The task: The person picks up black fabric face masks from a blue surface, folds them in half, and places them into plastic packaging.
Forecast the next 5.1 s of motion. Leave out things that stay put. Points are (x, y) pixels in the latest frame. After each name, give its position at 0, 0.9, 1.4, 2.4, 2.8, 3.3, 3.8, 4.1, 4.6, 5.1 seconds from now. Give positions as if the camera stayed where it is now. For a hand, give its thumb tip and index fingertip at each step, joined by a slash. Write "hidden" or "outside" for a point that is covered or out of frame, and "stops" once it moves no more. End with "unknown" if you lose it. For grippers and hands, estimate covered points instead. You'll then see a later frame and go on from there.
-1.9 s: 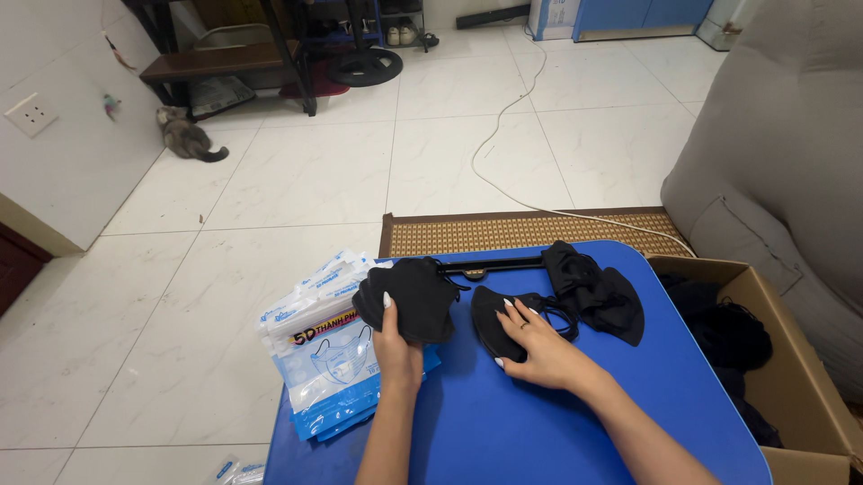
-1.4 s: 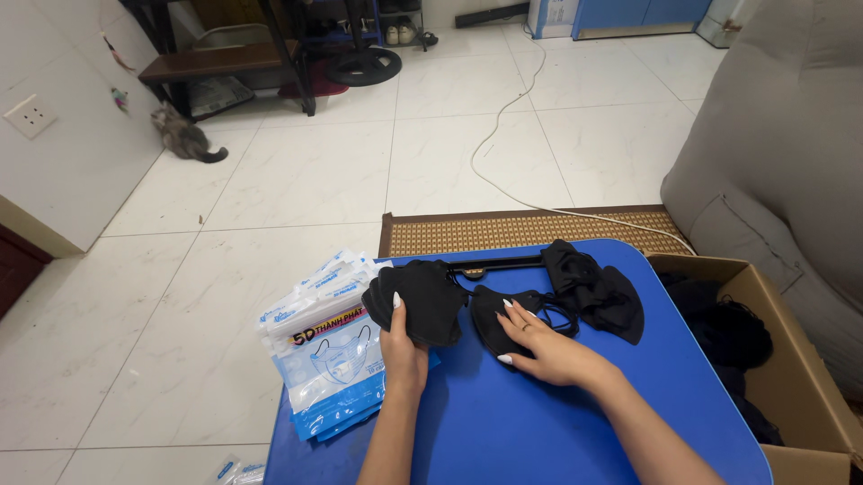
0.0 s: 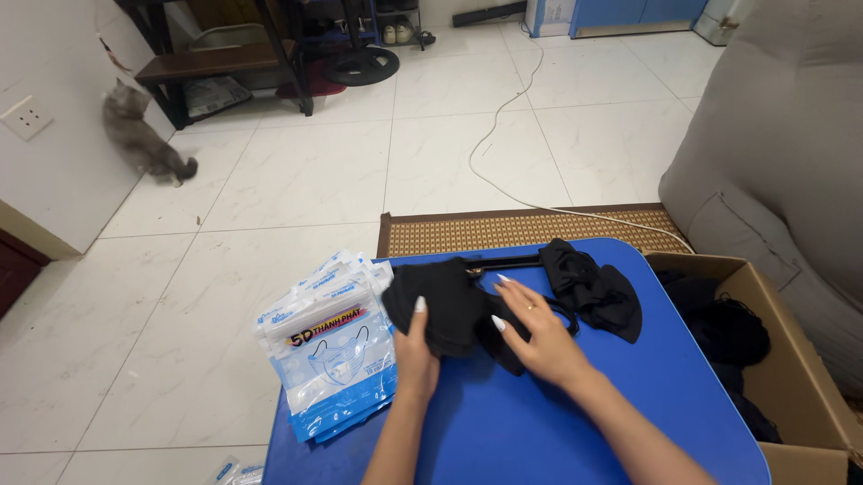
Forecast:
stack of black face masks: (431, 304) (420, 300) (421, 300) (447, 307) (413, 297) (422, 301) (423, 303) (440, 304) (408, 298) (466, 315)
black face mask: hidden (497, 318) (495, 321) (464, 314) (419, 297) hidden hidden hidden hidden hidden
black face mask: hidden hidden hidden hidden (499, 319) (500, 317) (507, 322) (449, 304) (409, 298) hidden
left hand: (422, 301)/(421, 285) (404, 299)/(407, 289) (405, 297)/(409, 288) (446, 304)/(450, 291) (397, 294)/(398, 286) (408, 294)/(408, 289) (410, 294)/(411, 292) (415, 291)/(431, 283) (407, 299)/(399, 285) (478, 332)/(470, 297)
right hand: (498, 330)/(493, 290) (509, 359)/(501, 317) (515, 349)/(500, 318) (489, 336)/(474, 301) (512, 363)/(501, 317) (521, 352)/(497, 315) (539, 303)/(525, 273) (486, 325)/(472, 290) (503, 352)/(499, 312) (446, 345)/(460, 277)

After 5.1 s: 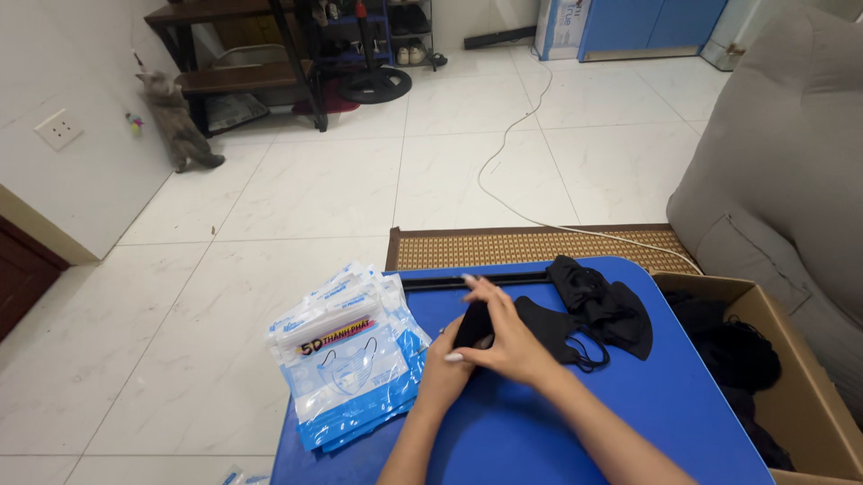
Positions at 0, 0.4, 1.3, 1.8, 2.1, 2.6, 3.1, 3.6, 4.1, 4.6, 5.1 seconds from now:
stack of black face masks: (473, 327) (472, 323) (451, 306) (465, 303) (468, 313) (469, 304) (466, 303) (472, 295) (472, 307) (470, 298) (478, 313)
left hand: (484, 344)/(478, 310) (470, 339)/(473, 311) (448, 313)/(446, 306) (447, 324)/(438, 298) (448, 335)/(447, 327) (436, 334)/(437, 312) (431, 333)/(436, 314) (433, 318)/(428, 291) (429, 326)/(437, 307) (449, 314)/(433, 294) (458, 318)/(460, 315)
right hand: (453, 356)/(468, 290) (449, 349)/(457, 296) (481, 305)/(511, 265) (487, 327)/(487, 305) (495, 331)/(487, 325) (495, 325)/(491, 309) (497, 323)/(493, 306) (500, 317)/(499, 302) (503, 322)/(498, 304) (494, 319)/(489, 306) (485, 312)/(481, 295)

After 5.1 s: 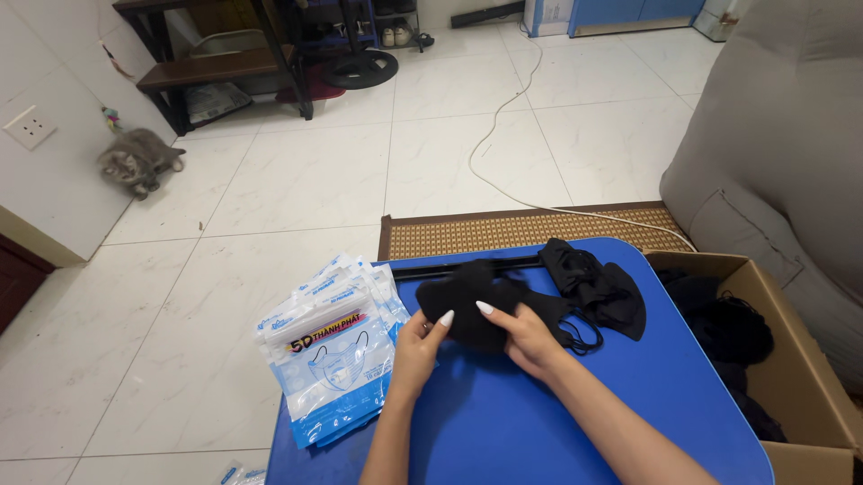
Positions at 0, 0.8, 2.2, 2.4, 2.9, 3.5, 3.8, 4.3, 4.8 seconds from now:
stack of black face masks: (469, 304) (462, 309) (495, 284) (492, 286) (463, 319) (465, 336) (466, 345) (473, 341) hidden
blue and white plastic mask pouch: (333, 361) (333, 361) (377, 344) (375, 346) (370, 345) (396, 362) (397, 360) (411, 352) (427, 333)
left hand: (449, 310)/(452, 307) (441, 313)/(453, 314) (419, 387)/(411, 376) (406, 377)/(396, 355) (404, 377)/(409, 355) (422, 343)/(424, 351) (432, 343)/(432, 347) (457, 348)/(453, 354) (476, 356)/(468, 358)
right hand: (476, 304)/(472, 286) (479, 339)/(468, 290) (497, 296)/(494, 287) (496, 296)/(491, 289) (477, 320)/(454, 318) (474, 337)/(459, 322) (470, 345)/(464, 336) (470, 355)/(461, 347) (481, 351)/(465, 350)

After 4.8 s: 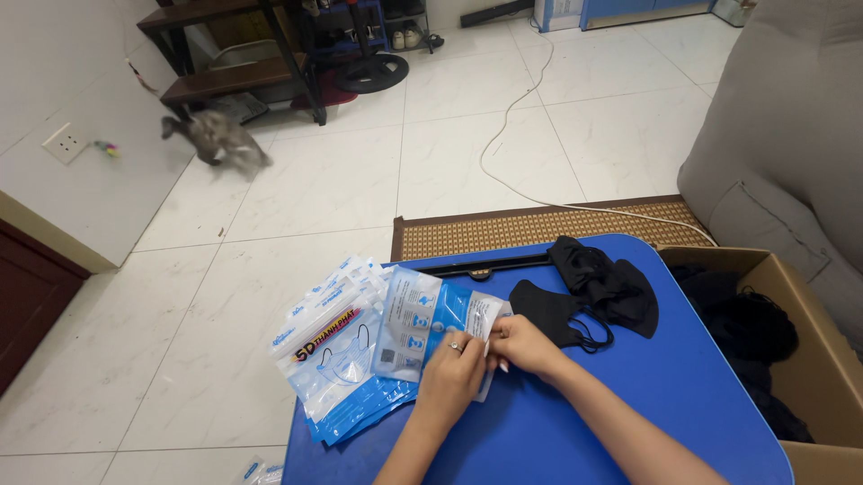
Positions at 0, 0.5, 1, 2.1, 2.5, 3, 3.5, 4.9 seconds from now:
blue and white plastic mask pouch: (437, 331) (449, 300) (463, 326) (478, 337) (456, 345) hidden hidden hidden
black face mask with ear loops: (543, 310) (543, 310) (543, 310) (543, 310) (543, 310) (543, 310) (538, 310) (482, 334)
left hand: (484, 352)/(476, 355) (459, 325)/(481, 305) (455, 289)/(448, 286) (473, 335)/(469, 312) (436, 325)/(432, 310) unknown
right hand: (490, 348)/(475, 348) (495, 309)/(498, 322) (476, 321)/(471, 329) (494, 303)/(489, 290) (485, 314)/(478, 301) (542, 297)/(543, 273) (530, 353)/(520, 318) (540, 288)/(556, 265)

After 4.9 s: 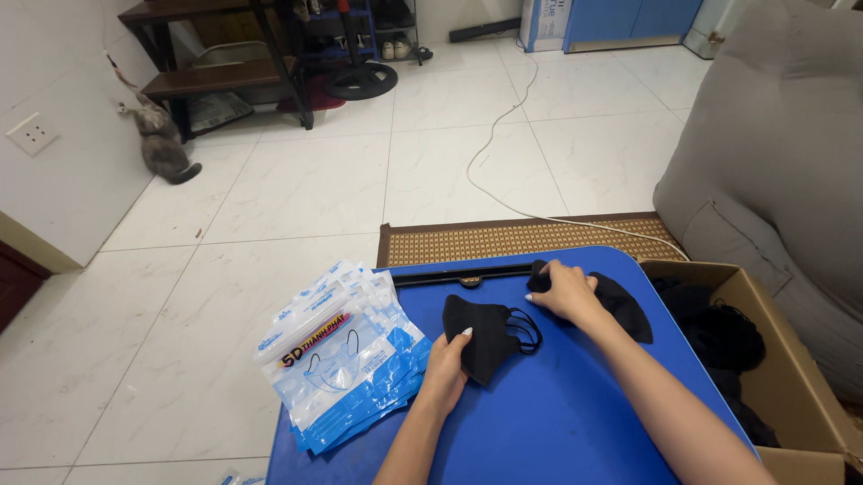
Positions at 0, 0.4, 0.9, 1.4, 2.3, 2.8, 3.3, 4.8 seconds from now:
black face mask with ear loops: (479, 337) (476, 336) (479, 344) (470, 337) (477, 340) (451, 328) (456, 328) (467, 329)
black face mask: (556, 284) (542, 266) (501, 323) (475, 331) hidden hidden hidden hidden
black face mask: hidden (592, 304) (592, 304) (575, 297) (496, 328) (456, 324) (461, 326) hidden
black face mask: (627, 311) (627, 311) (627, 311) (627, 311) (627, 311) (559, 317) (563, 312) (472, 327)
left hand: (469, 329)/(477, 322) (467, 329)/(475, 324) (450, 314)/(480, 312) (459, 320)/(464, 313) (455, 313)/(483, 310) (443, 309)/(443, 309) (445, 310)/(447, 309) (453, 314)/(462, 308)
right hand: (528, 295)/(544, 274) (567, 249)/(561, 243) (510, 291)/(509, 286) (574, 313)/(590, 293) (509, 310)/(518, 307) (573, 328)/(596, 304) (580, 308)/(580, 305) (678, 304)/(702, 263)

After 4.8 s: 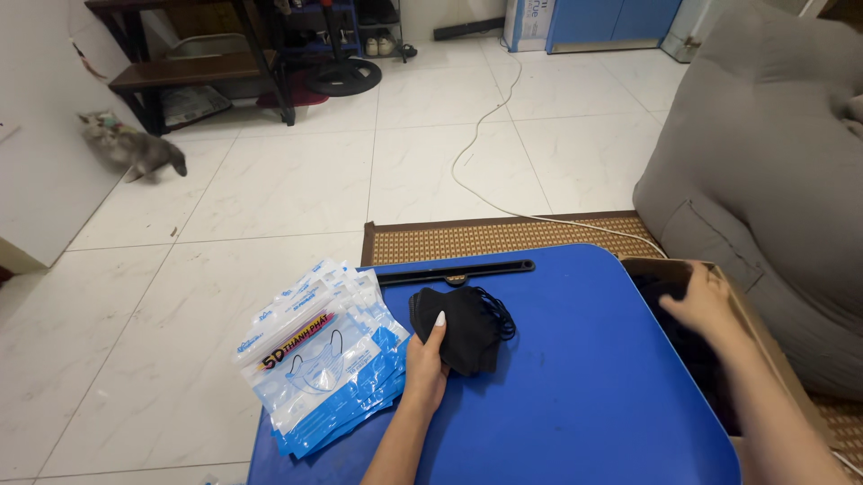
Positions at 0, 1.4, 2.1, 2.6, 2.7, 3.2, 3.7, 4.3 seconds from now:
black face mask with ear loops: (457, 330) (463, 333) (462, 332) (461, 333) (459, 331) (449, 323) (441, 318) (439, 306)
bundle of loose black masks: hidden hidden hidden (750, 262) (742, 250) (565, 318) stops
right hand: (660, 301)/(683, 261) (619, 316)/(635, 293) (628, 322)/(640, 311) (753, 259)/(778, 246) (753, 248)/(760, 231) (557, 307)/(580, 268) (474, 334)/(469, 296) (460, 342)/(454, 305)

